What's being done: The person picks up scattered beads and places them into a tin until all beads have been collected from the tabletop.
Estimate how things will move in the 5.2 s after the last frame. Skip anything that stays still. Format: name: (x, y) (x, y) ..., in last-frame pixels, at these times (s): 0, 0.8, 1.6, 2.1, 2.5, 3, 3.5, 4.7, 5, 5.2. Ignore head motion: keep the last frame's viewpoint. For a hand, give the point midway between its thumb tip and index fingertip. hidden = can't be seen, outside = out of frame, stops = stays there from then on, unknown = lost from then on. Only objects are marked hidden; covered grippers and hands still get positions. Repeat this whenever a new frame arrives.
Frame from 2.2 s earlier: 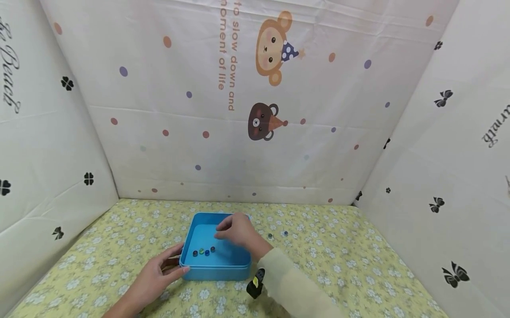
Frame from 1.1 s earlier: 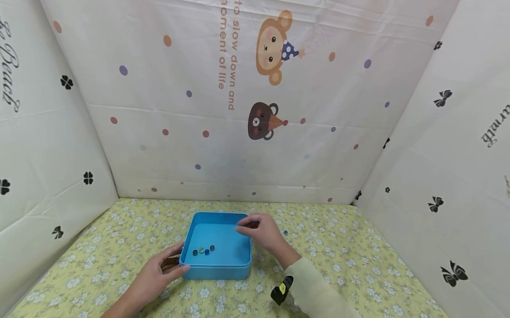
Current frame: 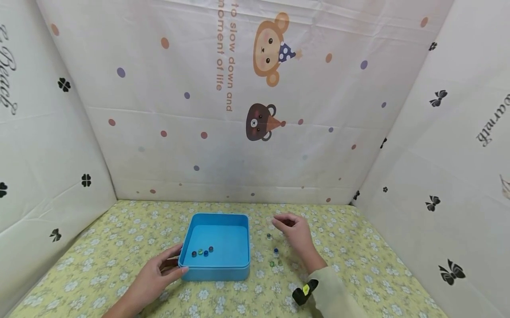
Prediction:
right hand: (274, 222) (283, 226) (287, 233) stops

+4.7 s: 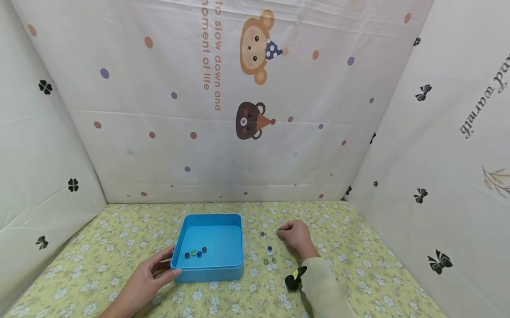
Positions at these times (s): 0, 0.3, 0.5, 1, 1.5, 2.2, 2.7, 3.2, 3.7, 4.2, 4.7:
blue glass bead: hidden hidden hidden hidden (278, 223) (269, 228) (262, 230) (250, 233) (237, 233) (226, 231) (217, 228)
right hand: (279, 235) (279, 235) (279, 234) (282, 228) (278, 226) (270, 231) (262, 235) (250, 237) (238, 236) (226, 233) (217, 231)

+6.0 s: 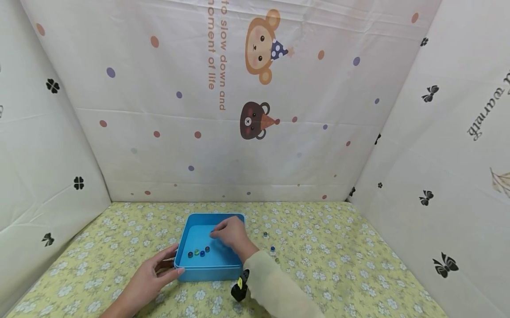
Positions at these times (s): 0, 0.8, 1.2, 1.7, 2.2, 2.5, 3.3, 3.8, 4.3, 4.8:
blue glass bead: (211, 234) (210, 240) (209, 242) (204, 245) stops
right hand: (210, 237) (210, 242) (210, 240) (212, 233) (231, 227) (249, 229) (272, 242) (278, 256) (278, 263) (277, 265)

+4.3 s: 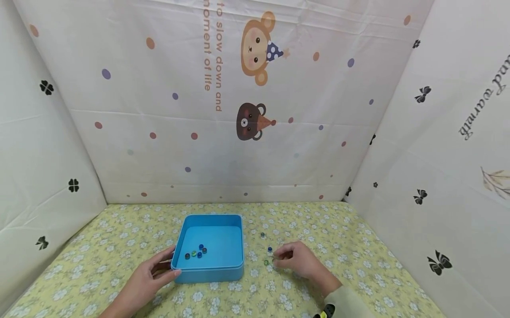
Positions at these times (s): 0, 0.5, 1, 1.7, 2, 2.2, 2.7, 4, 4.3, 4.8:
green glass bead: (274, 261) (274, 260) (274, 260) (276, 261) (276, 264) (275, 264) (272, 261) (251, 247) (245, 243) (236, 237)
right hand: (275, 264) (274, 265) (275, 267) (277, 266) (276, 269) (276, 269) (272, 265) (251, 251) (245, 247) (236, 240)

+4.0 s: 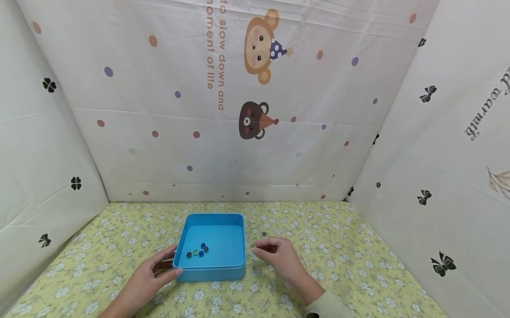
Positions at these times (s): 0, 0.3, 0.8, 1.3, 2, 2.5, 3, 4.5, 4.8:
green glass bead: (253, 246) (247, 243) (238, 236) (230, 233) (218, 232) (211, 233) (206, 234) (208, 241) (207, 243)
right hand: (253, 251) (247, 247) (238, 240) (230, 237) (218, 236) (211, 237) (206, 238) (208, 244) (208, 245)

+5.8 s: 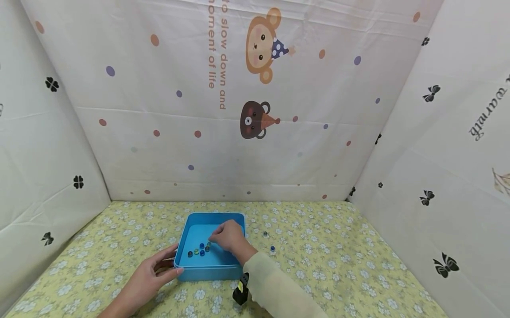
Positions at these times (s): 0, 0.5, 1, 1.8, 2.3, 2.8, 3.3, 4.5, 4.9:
right hand: (209, 242) (211, 236) (218, 231) (234, 228) (250, 232) (262, 236) (271, 237) (273, 251) (273, 253)

